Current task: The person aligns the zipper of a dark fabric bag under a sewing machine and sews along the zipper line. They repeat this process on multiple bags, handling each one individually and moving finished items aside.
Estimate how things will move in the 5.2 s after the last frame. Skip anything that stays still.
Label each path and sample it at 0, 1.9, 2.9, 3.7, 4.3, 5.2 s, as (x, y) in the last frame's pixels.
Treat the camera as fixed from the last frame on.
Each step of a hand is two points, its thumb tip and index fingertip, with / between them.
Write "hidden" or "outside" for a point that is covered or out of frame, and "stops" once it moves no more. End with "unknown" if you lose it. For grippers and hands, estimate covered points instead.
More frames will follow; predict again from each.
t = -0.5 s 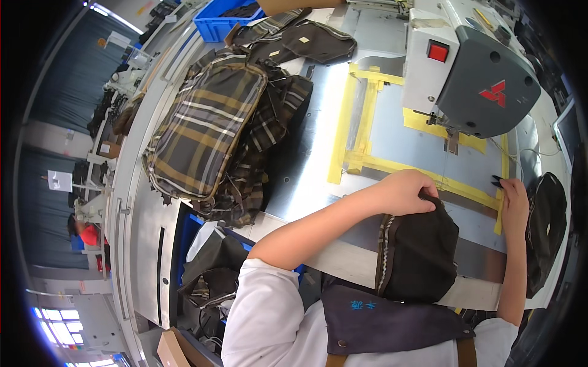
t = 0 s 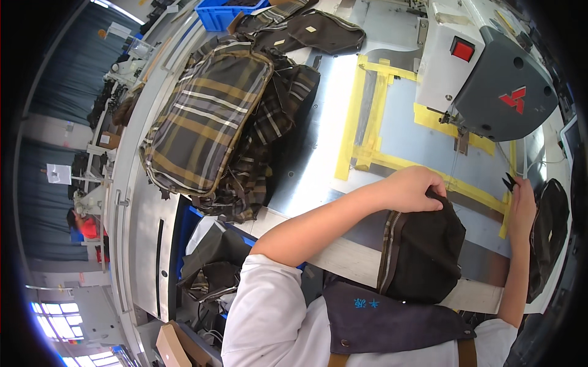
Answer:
dark zippered fabric bag: (422, 250) (454, 236) (449, 235) (455, 235) (458, 235) (462, 243)
left hand: (438, 208)/(438, 198) (459, 184)/(461, 164) (448, 195)/(446, 184) (442, 189)/(452, 189) (448, 202)/(457, 197) (433, 178)/(454, 175)
right hand: (514, 191)/(516, 180) (469, 188)/(471, 182) (467, 186)/(466, 191) (465, 213)/(472, 218) (468, 215)/(474, 206) (474, 216)/(481, 198)

